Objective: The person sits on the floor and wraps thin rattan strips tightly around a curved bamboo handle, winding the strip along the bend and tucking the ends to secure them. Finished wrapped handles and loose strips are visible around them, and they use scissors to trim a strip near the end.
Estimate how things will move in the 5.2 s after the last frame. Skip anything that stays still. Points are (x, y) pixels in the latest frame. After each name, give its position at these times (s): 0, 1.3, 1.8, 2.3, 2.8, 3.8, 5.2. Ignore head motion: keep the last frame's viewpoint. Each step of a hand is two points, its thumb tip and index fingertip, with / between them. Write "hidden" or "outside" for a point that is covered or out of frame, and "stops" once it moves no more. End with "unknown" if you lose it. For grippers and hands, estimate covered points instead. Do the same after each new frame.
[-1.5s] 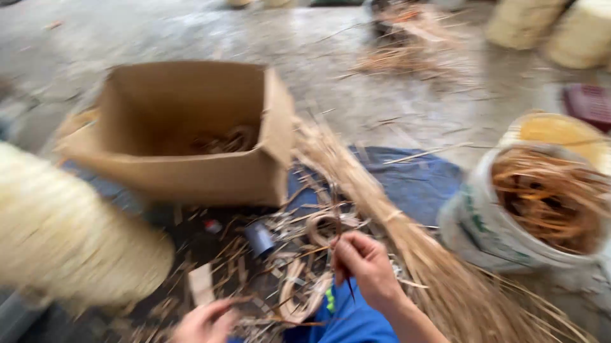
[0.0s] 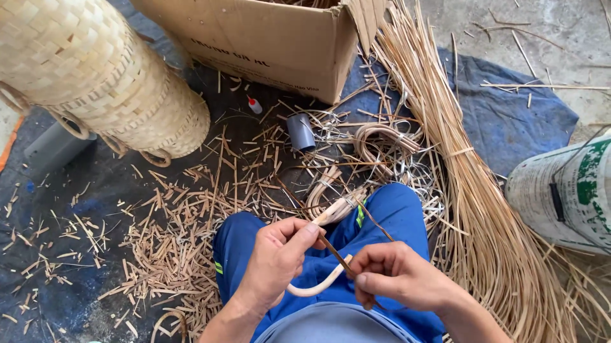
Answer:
U-shaped pale bamboo handle: (310, 291) (329, 278) (341, 306) (352, 321) (351, 327) (349, 328) (356, 312)
thin dark brown rattan strip: (332, 250) hidden (374, 305) (439, 284) (440, 288) (439, 292) (435, 279)
left hand: (313, 228)/(319, 238) (312, 278)/(319, 270) (345, 320)/(350, 285) (354, 333)/(355, 309) outside/(353, 317) outside/(357, 313) (355, 324)/(359, 308)
right hand: (358, 277)/(352, 276) (481, 222)/(483, 207) (392, 322)/(384, 299) (392, 339)/(392, 327) outside/(377, 331) outside/(379, 339) (398, 337)/(392, 320)

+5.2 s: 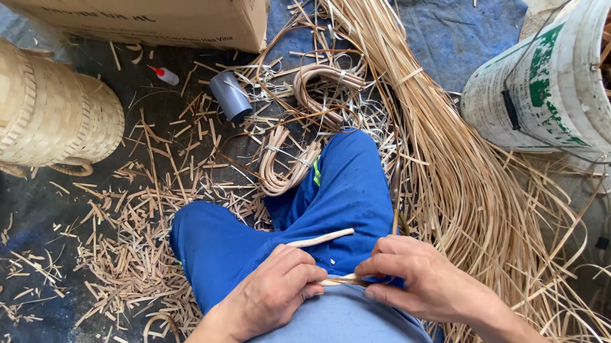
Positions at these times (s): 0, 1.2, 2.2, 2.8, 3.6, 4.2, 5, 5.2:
U-shaped pale bamboo handle: (323, 281) (328, 269) (290, 258) (335, 272) (307, 224) (314, 246) (318, 250) (323, 251)
thin dark brown rattan strip: (395, 224) (365, 244) (360, 192) (340, 183) (352, 167) (357, 198) (348, 245) (348, 246)
left hand: (323, 294)/(322, 277) (324, 280)/(323, 267) (290, 235)/(291, 224) (327, 279)/(321, 236) (300, 230)/(306, 217) (313, 252)/(321, 235) (323, 258)/(322, 238) (326, 260)/(328, 240)
right hand: (371, 291)/(362, 276) (380, 233)/(373, 229) (376, 223)/(371, 222) (359, 209)/(356, 209) (367, 199)/(357, 199) (382, 213)/(373, 202) (370, 246)/(365, 249) (367, 246)/(361, 249)

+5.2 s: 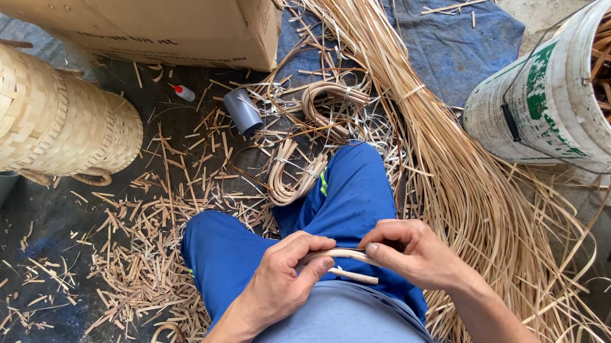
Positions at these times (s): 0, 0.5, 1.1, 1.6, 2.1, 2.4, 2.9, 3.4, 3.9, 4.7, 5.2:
U-shaped pale bamboo handle: (327, 253) (334, 257) (336, 263) (338, 264) (330, 249) (321, 224) (324, 228) (308, 211) (304, 204) (306, 209) (337, 242)
thin dark brown rattan strip: (351, 249) (351, 251) (353, 257) (353, 261) (331, 242) (387, 230) (385, 238) (389, 236) (318, 238) (387, 223) (356, 224)
left hand: (329, 261)/(331, 242) (330, 265)/(330, 250) (335, 272)/(336, 253) (336, 272)/(335, 257) (324, 256)/(321, 245) (315, 231)/(311, 224) (321, 234)/(322, 229) (302, 219)/(301, 212) (302, 205)/(303, 204) (302, 213)/(303, 211) (326, 238)/(326, 233)
right hand: (370, 250)/(364, 253) (372, 251)/(359, 252) (376, 253)/(363, 256) (372, 258)/(360, 261) (354, 253)/(340, 249) (333, 248)/(326, 245) (335, 246)/(323, 257) (331, 253)/(326, 239) (329, 260)/(324, 263) (326, 246)/(313, 228) (335, 221)/(335, 216)

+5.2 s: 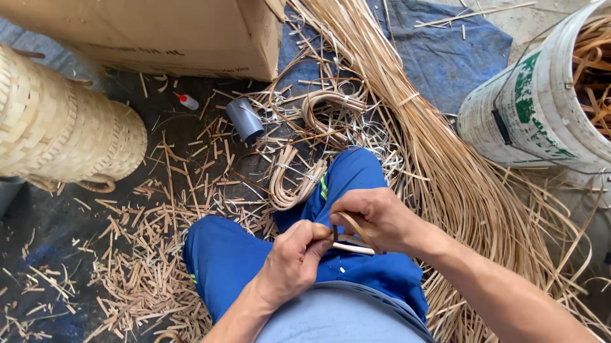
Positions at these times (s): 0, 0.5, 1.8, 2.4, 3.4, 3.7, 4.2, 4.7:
U-shaped pale bamboo handle: (336, 244) (334, 237) (316, 226) (306, 208) (324, 233) (324, 229) (316, 216) (316, 274)
thin dark brown rattan strip: (355, 226) (368, 223) (344, 254) (334, 284) (348, 212) (366, 212) (337, 242) (345, 273)
left hand: (326, 241)/(325, 235) (325, 241)/(324, 234) (312, 230)/(309, 231) (304, 214)/(303, 214) (316, 239)/(314, 231) (315, 236)/(317, 225) (309, 222)/(313, 219) (323, 233)/(330, 238)
right hand: (334, 223)/(334, 218) (325, 219)/(332, 232) (366, 232)/(376, 230) (331, 245)/(325, 233) (312, 215)/(318, 222) (327, 212)/(335, 222) (365, 218)/(370, 218) (330, 238)/(328, 231)

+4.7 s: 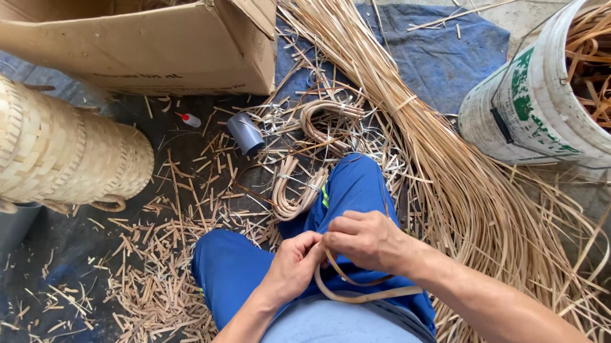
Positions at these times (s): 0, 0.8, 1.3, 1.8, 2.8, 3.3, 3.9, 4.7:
U-shaped pale bamboo handle: (321, 281) (317, 228) (327, 245) (330, 241) (337, 241) (321, 224) (326, 231) (337, 242)
thin dark brown rattan strip: (348, 279) (330, 280) (354, 240) (368, 237) (378, 229) (370, 257) (334, 273) (369, 228)
left hand: (326, 240)/(333, 244) (310, 229)/(315, 226) (320, 252)/(326, 240) (320, 249)/(322, 240) (323, 246)/(330, 234) (313, 230)/(317, 224) (319, 234)/(323, 229) (330, 248)/(333, 233)
right hand: (332, 244)/(329, 238) (317, 254)/(313, 245) (325, 229)/(326, 230) (332, 229)/(332, 235) (324, 224)/(337, 238) (397, 235)/(412, 233) (334, 261)/(323, 245) (328, 223)/(339, 234)

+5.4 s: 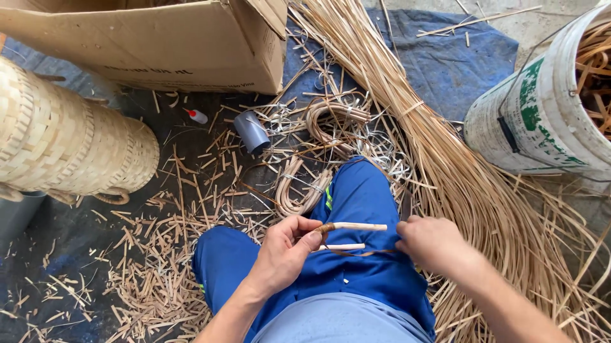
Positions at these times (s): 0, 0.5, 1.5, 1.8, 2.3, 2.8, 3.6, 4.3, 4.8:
thin dark brown rattan strip: (368, 253) (359, 181) (347, 164) (360, 184) (366, 238) (354, 160) (352, 246) (351, 296) (377, 247)
left hand: (318, 232)/(322, 227) (319, 235)/(323, 228) (328, 234)/(330, 225) (322, 226)/(325, 221) (326, 232)/(334, 225) (327, 243)/(326, 237) (311, 229)/(317, 224) (319, 231)/(326, 223) (333, 247)/(333, 246)
right hand: (396, 243)/(402, 236) (325, 252)/(323, 241) (330, 208)/(333, 216) (328, 239)/(329, 231) (332, 246)/(329, 236) (331, 214)/(333, 219) (371, 198)/(355, 200) (344, 245)/(332, 229) (330, 238)/(328, 229)

